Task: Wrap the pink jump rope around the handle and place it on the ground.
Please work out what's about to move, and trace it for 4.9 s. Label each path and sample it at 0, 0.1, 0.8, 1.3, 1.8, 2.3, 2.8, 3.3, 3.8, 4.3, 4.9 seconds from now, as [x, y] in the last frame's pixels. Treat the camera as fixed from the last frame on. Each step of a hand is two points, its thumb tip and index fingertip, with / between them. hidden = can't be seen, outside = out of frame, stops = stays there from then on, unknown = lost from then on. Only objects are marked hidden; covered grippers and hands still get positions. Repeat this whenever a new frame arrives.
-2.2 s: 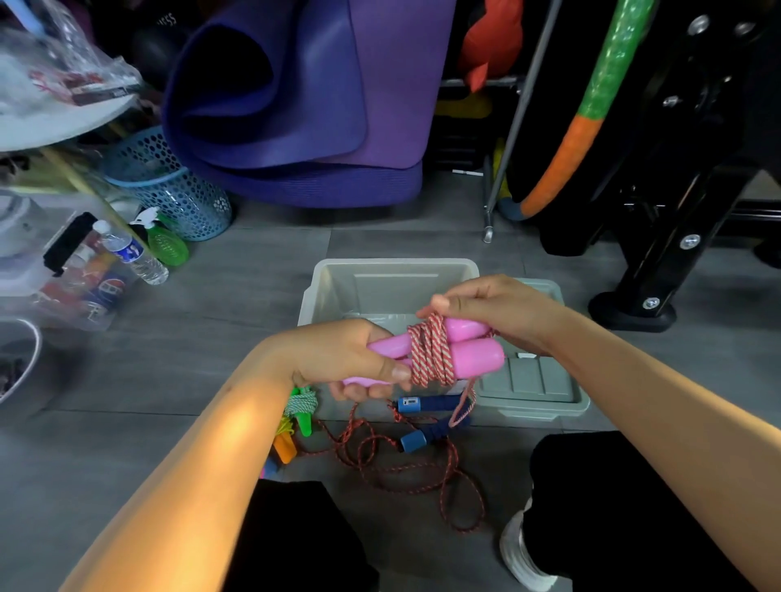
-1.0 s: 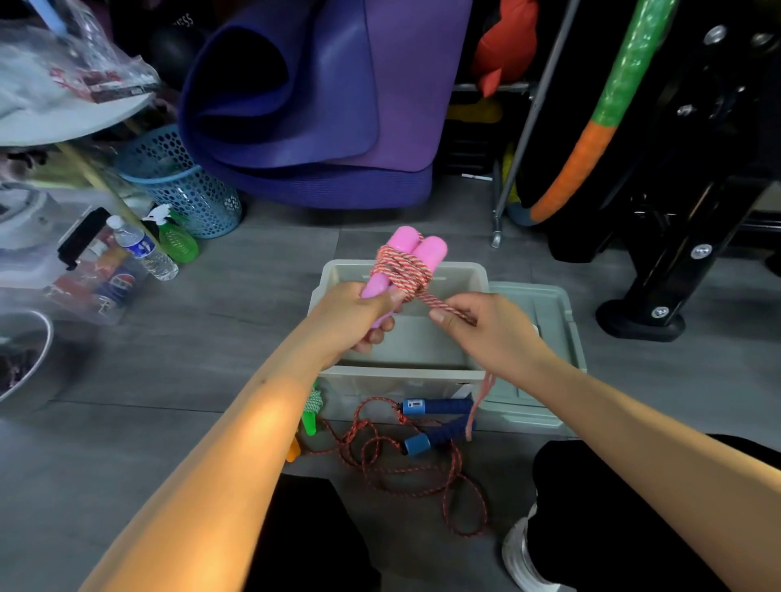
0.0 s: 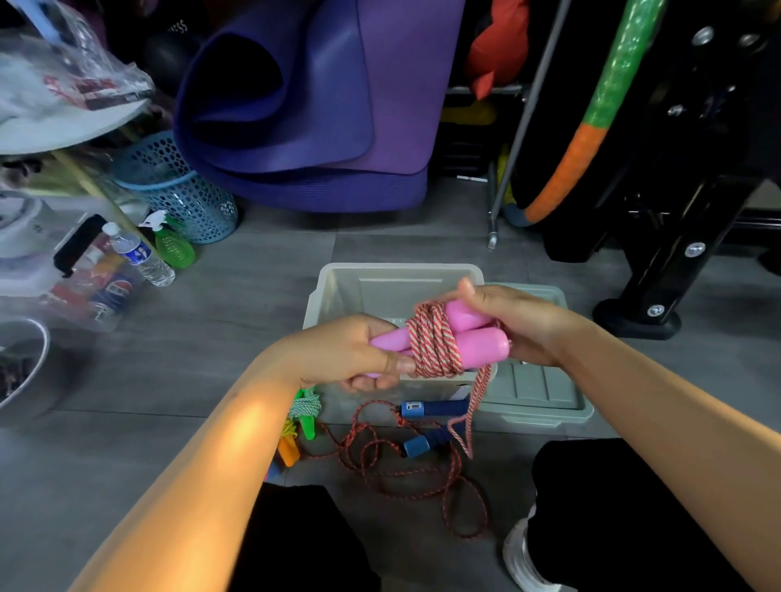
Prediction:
pink-handled jump rope with striped cord: [433, 341] [431, 333] [425, 299] [417, 289] [403, 298] [452, 383] [437, 358] [416, 295] [418, 290] [436, 348] [436, 345]
left hand: [414, 374]/[400, 372] [419, 365]/[402, 365] [417, 322]/[420, 337] [416, 311]/[415, 327] [402, 318]/[395, 332] [437, 398]/[420, 397] [431, 382]/[409, 383] [414, 310]/[414, 330] [416, 302]/[414, 322] [431, 360]/[415, 373] [435, 351]/[409, 367]
right hand: [457, 291]/[422, 314] [453, 296]/[424, 309] [431, 301]/[430, 310] [433, 286]/[436, 320] [421, 329]/[434, 323] [429, 356]/[438, 338] [441, 310]/[428, 330] [431, 306]/[425, 320] [427, 302]/[445, 329] [432, 336]/[440, 327] [426, 330]/[429, 299]

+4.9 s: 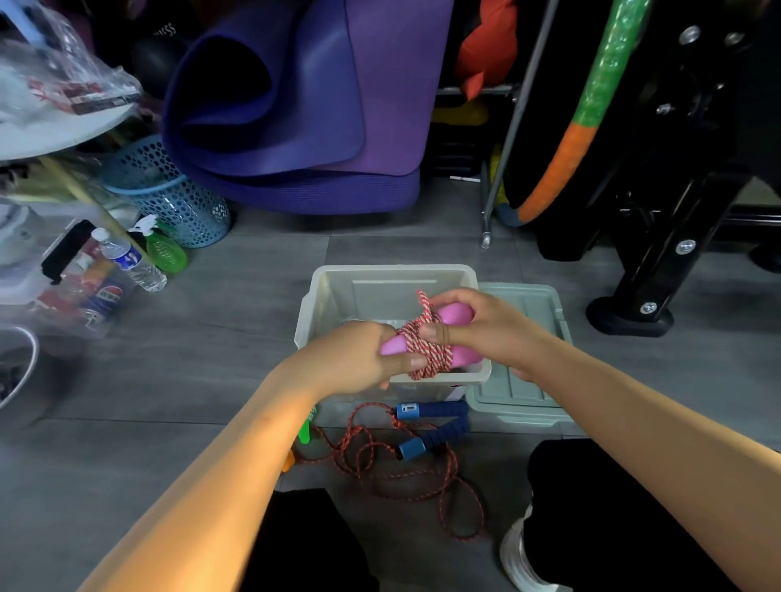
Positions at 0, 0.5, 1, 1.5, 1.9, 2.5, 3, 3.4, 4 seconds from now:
pink-handled jump rope with striped cord: [427, 348] [412, 345] [405, 339] [413, 330] [420, 320] [436, 333] [434, 337] [426, 345] [431, 331]
left hand: [426, 354]/[400, 371] [424, 287]/[420, 316] [408, 300]/[402, 319] [419, 300]/[410, 310] [406, 291]/[405, 293] [420, 325]/[430, 307] [428, 329]/[430, 310] [417, 324]/[416, 322] [413, 310]/[411, 311]
right hand: [416, 334]/[420, 302] [408, 355]/[411, 302] [402, 361]/[419, 297] [409, 310]/[409, 268] [425, 301]/[419, 292] [421, 326]/[429, 318] [425, 326]/[423, 316] [423, 334]/[413, 316] [422, 308]/[418, 301]

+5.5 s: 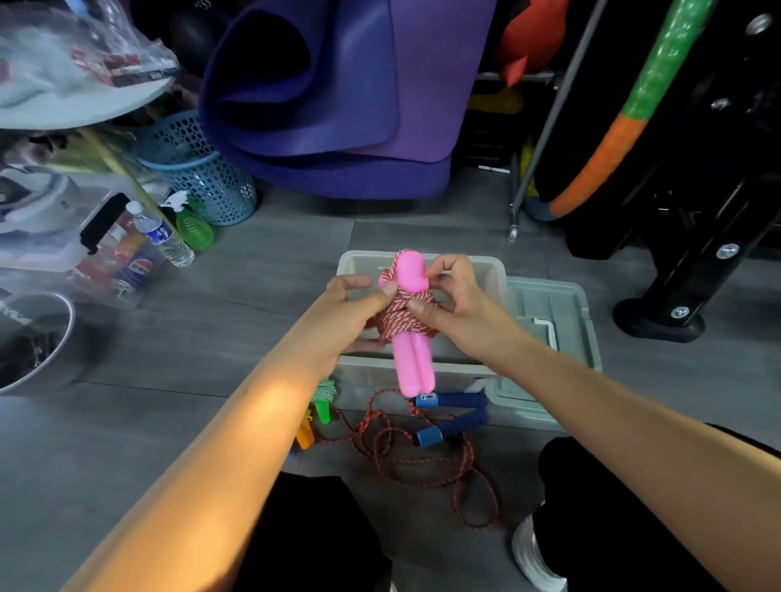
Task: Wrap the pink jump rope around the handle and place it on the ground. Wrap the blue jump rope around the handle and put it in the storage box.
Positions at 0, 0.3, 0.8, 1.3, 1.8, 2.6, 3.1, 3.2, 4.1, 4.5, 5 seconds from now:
pink-handled jump rope with striped cord: [406, 317] [316, 315] [283, 382] [308, 383] stops
blue-handled jump rope with red cord: [448, 428] [448, 428] [448, 428] [448, 428] [448, 428] [443, 434] [425, 441] [417, 440] [351, 330] [426, 344] [367, 317]
left hand: [396, 288]/[384, 282] [310, 304]/[298, 281] [285, 379]/[265, 369] [304, 393]/[302, 382] [353, 404]/[358, 400] [426, 442]/[424, 434] [412, 401]/[416, 411] [412, 396]/[417, 405] [335, 227]/[357, 256] [438, 285]/[439, 281] [392, 267]/[387, 260]
right hand: [409, 303]/[423, 276] [326, 306]/[338, 268] [295, 388]/[299, 372] [316, 393]/[321, 374] [373, 407]/[369, 401] [443, 434]/[439, 420] [418, 418]/[419, 423] [414, 414]/[415, 412] [515, 321]/[536, 353] [506, 303]/[508, 330] [540, 275]/[553, 310]

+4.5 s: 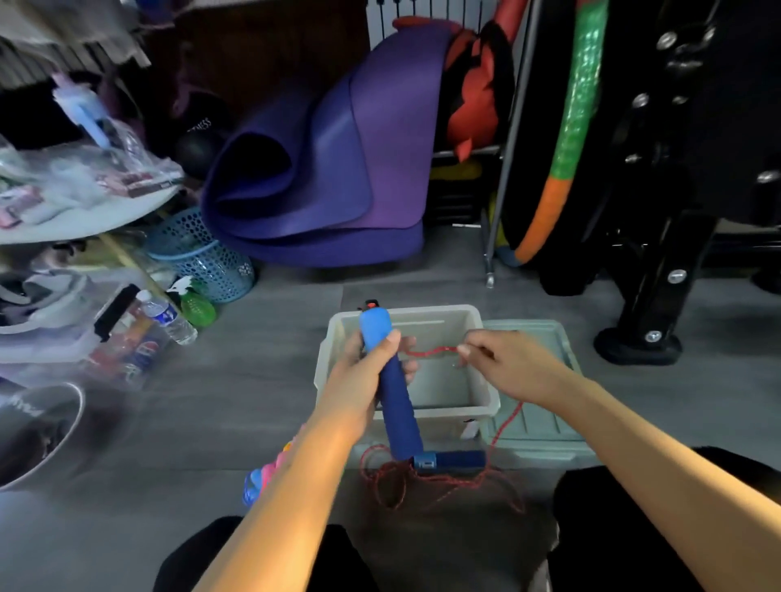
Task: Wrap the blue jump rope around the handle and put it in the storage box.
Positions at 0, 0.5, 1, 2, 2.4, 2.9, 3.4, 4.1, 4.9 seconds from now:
blue-handled jump rope with red cord: [392, 386] [342, 367] [382, 376] [395, 373] [375, 364] [375, 356] [390, 364] [397, 366] [387, 362]
left hand: [396, 334]/[398, 330] [361, 323]/[357, 318] [403, 331]/[403, 331] [417, 324]/[415, 328] [393, 314]/[389, 312] [380, 309]/[379, 310] [410, 318]/[412, 309] [414, 321]/[412, 319] [403, 318]/[402, 316]
right hand: [458, 343]/[463, 366] [484, 316]/[501, 345] [440, 333]/[476, 350] [441, 331]/[468, 348] [489, 284]/[495, 303] [469, 292]/[506, 329] [457, 311]/[457, 318] [464, 302]/[478, 318] [482, 297]/[510, 323]

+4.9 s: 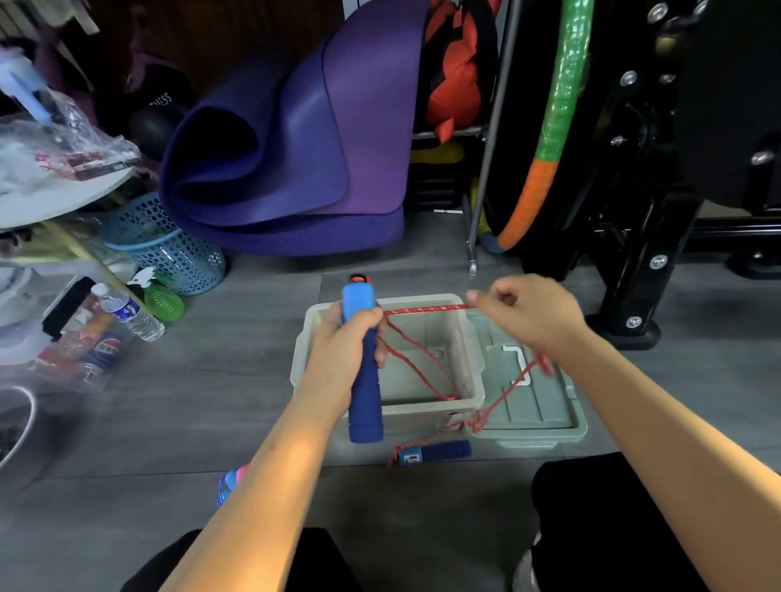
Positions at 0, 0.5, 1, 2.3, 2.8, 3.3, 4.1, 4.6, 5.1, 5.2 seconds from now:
blue-handled jump rope with red cord: [365, 364] [398, 380] [353, 360] [362, 362] [353, 365] [364, 375] [373, 363] [379, 364] [350, 355] [341, 353]
left hand: [382, 314]/[382, 311] [428, 335]/[427, 324] [362, 310]/[358, 310] [368, 311]/[358, 310] [349, 310]/[338, 308] [364, 315]/[354, 312] [385, 311]/[382, 310] [401, 314]/[401, 298] [346, 299]/[340, 303] [340, 297]/[335, 298]
right hand: [469, 289]/[498, 316] [432, 316]/[449, 333] [461, 309]/[459, 330] [452, 355]/[460, 346] [501, 321]/[481, 318] [469, 313]/[482, 333] [464, 335]/[476, 322] [429, 343]/[413, 346] [445, 325]/[460, 349] [466, 295]/[469, 319]

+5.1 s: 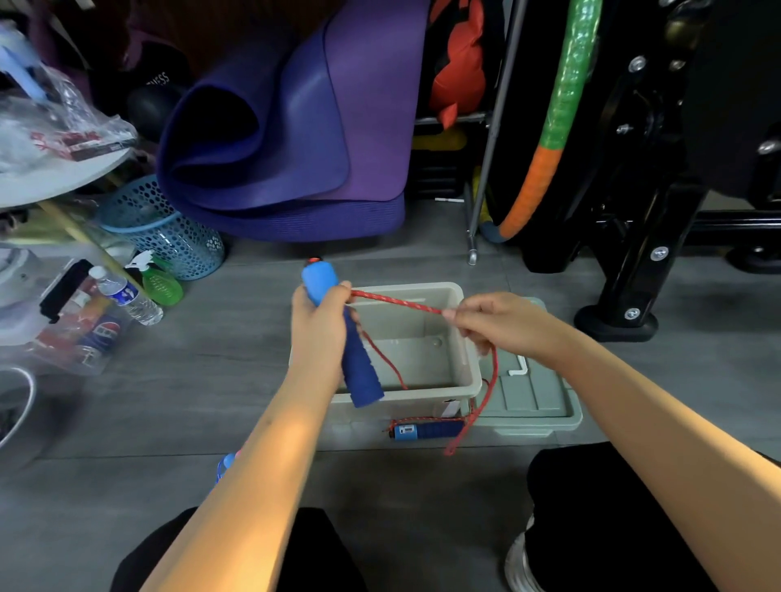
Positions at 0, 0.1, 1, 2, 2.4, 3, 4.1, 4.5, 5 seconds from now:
blue-handled jump rope with red cord: [349, 339] [340, 337] [387, 358] [352, 344] [394, 366] [396, 364] [368, 346] [395, 357] [376, 348]
left hand: [346, 283]/[339, 287] [340, 281]/[334, 282] [410, 309]/[410, 294] [361, 292]/[359, 291] [425, 322]/[427, 309] [428, 317]/[428, 303] [383, 293]/[381, 287] [414, 307]/[416, 300] [395, 298]/[400, 283]
right hand: [445, 311]/[459, 335] [466, 281]/[469, 305] [440, 300]/[445, 309] [480, 276]/[496, 295] [433, 306]/[444, 314] [440, 292]/[452, 309] [494, 269]/[494, 289] [441, 298]/[455, 323] [457, 285]/[464, 313]

